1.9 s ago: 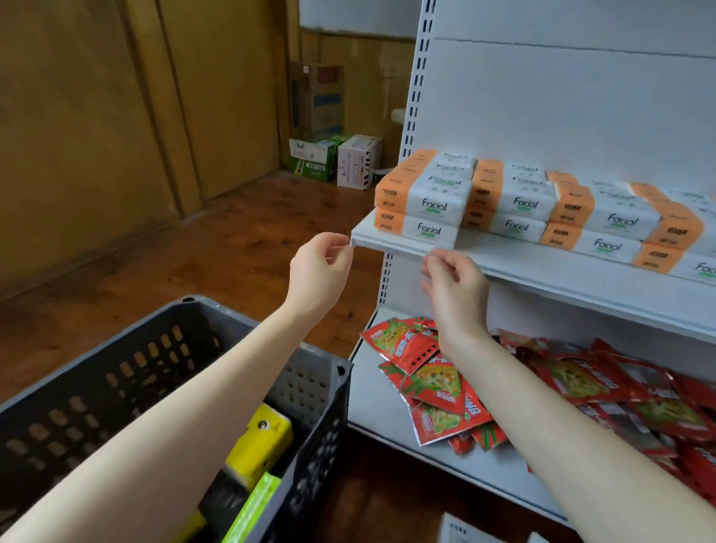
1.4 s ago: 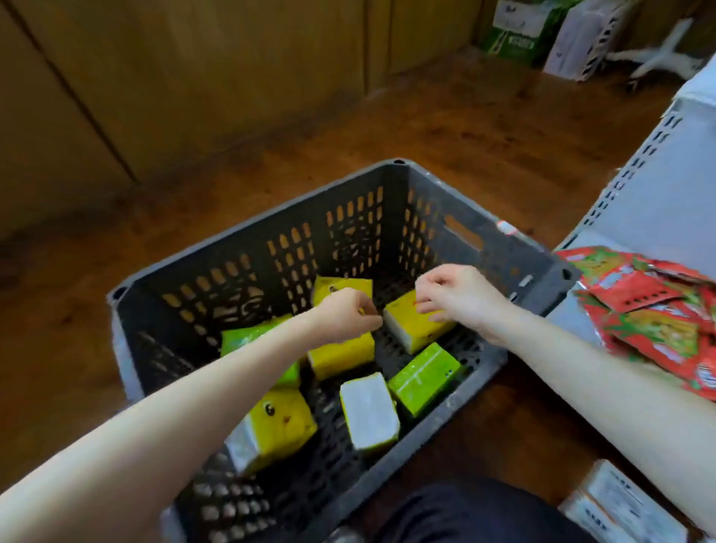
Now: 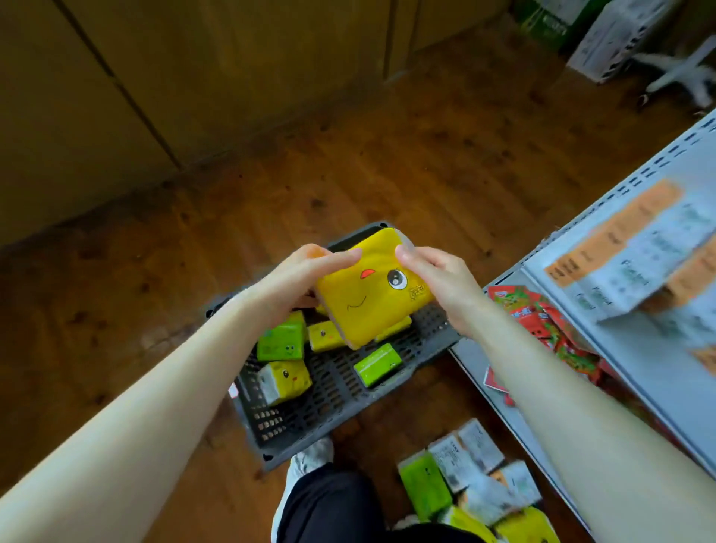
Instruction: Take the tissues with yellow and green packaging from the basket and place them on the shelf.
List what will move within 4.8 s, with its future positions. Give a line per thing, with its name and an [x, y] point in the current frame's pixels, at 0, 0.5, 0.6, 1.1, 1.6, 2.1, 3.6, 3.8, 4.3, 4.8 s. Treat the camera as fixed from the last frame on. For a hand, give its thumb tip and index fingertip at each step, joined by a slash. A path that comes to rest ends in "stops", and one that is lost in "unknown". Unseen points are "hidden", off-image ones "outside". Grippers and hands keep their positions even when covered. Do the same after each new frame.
yellow tissue pack with winking face: [373, 288] outside hidden hidden hidden hidden hidden hidden hidden hidden
left hand: [371, 260]/[348, 276] outside/[392, 2] unknown
right hand: [395, 248]/[387, 255] outside/[659, 45] unknown

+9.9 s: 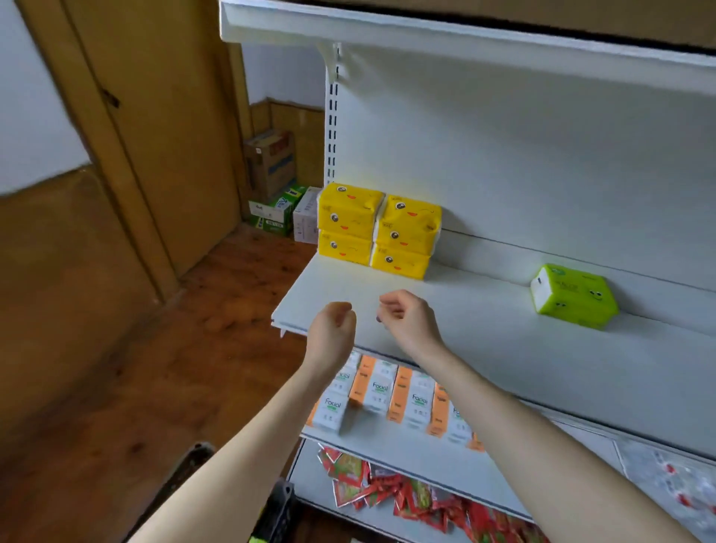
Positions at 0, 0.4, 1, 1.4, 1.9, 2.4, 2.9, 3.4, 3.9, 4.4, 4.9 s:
yellow tissue pack with winking face: outside outside outside outside outside outside outside [95, 492] [224, 381] [415, 305] [467, 288]
left hand: [347, 312]/[348, 303] [215, 433]/[224, 427] outside outside outside outside outside [63, 480]/[79, 502] [183, 366]/[197, 391] [404, 308]/[392, 310] [450, 301]/[434, 293]
right hand: [382, 309]/[380, 303] [264, 414]/[260, 406] outside outside outside outside [142, 530]/[160, 530] [155, 442]/[150, 445] [273, 340]/[269, 339] [438, 286]/[428, 297] [492, 293]/[482, 300]

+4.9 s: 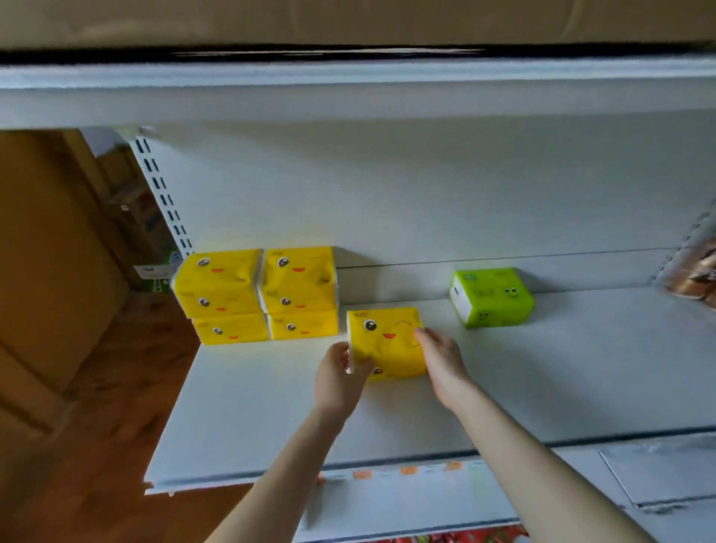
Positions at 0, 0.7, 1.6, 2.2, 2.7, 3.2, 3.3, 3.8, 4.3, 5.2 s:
yellow tissue pack with winking face: [385, 343] [372, 301] [375, 320] stops
left hand: [373, 357]/[354, 350] [353, 327]/[352, 323] [273, 473]/[275, 449] outside outside outside outside outside outside outside
right hand: [415, 330]/[407, 339] [408, 294]/[398, 302] [324, 423]/[316, 435] outside outside outside outside outside outside outside

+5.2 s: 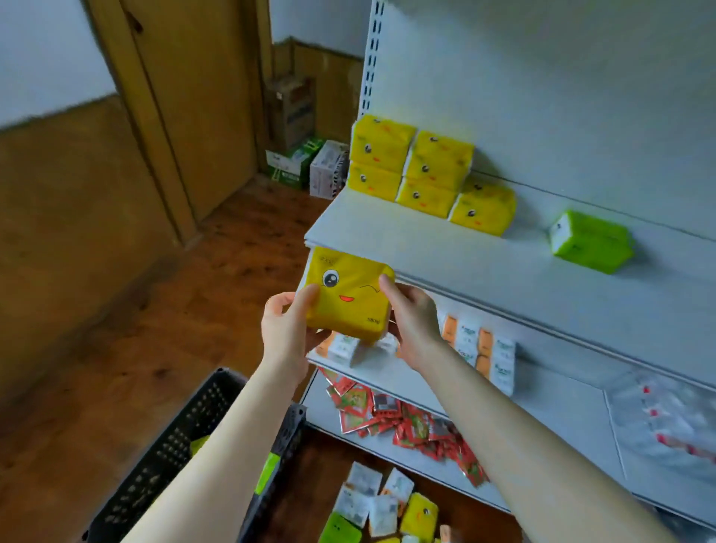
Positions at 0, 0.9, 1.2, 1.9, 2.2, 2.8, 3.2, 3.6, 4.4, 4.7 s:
yellow tissue pack with winking face: [348, 293] [514, 181] [503, 171] stops
left hand: [315, 284]/[309, 295] [483, 185]/[479, 187] [467, 184]/[465, 188] [467, 187]/[457, 208] [465, 205]/[460, 225] [334, 308]/[337, 328] [179, 396]/[187, 415] [169, 449]/[172, 457] [194, 446]/[193, 448] [189, 438]/[193, 455]
right hand: [373, 274]/[371, 291] [548, 179]/[538, 188] [542, 169]/[533, 179] [545, 181]/[526, 195] [539, 208]/[520, 220] [381, 279]/[372, 289] [241, 365]/[240, 376] [220, 419]/[220, 427] [218, 431]/[225, 429] [221, 427]/[229, 442]

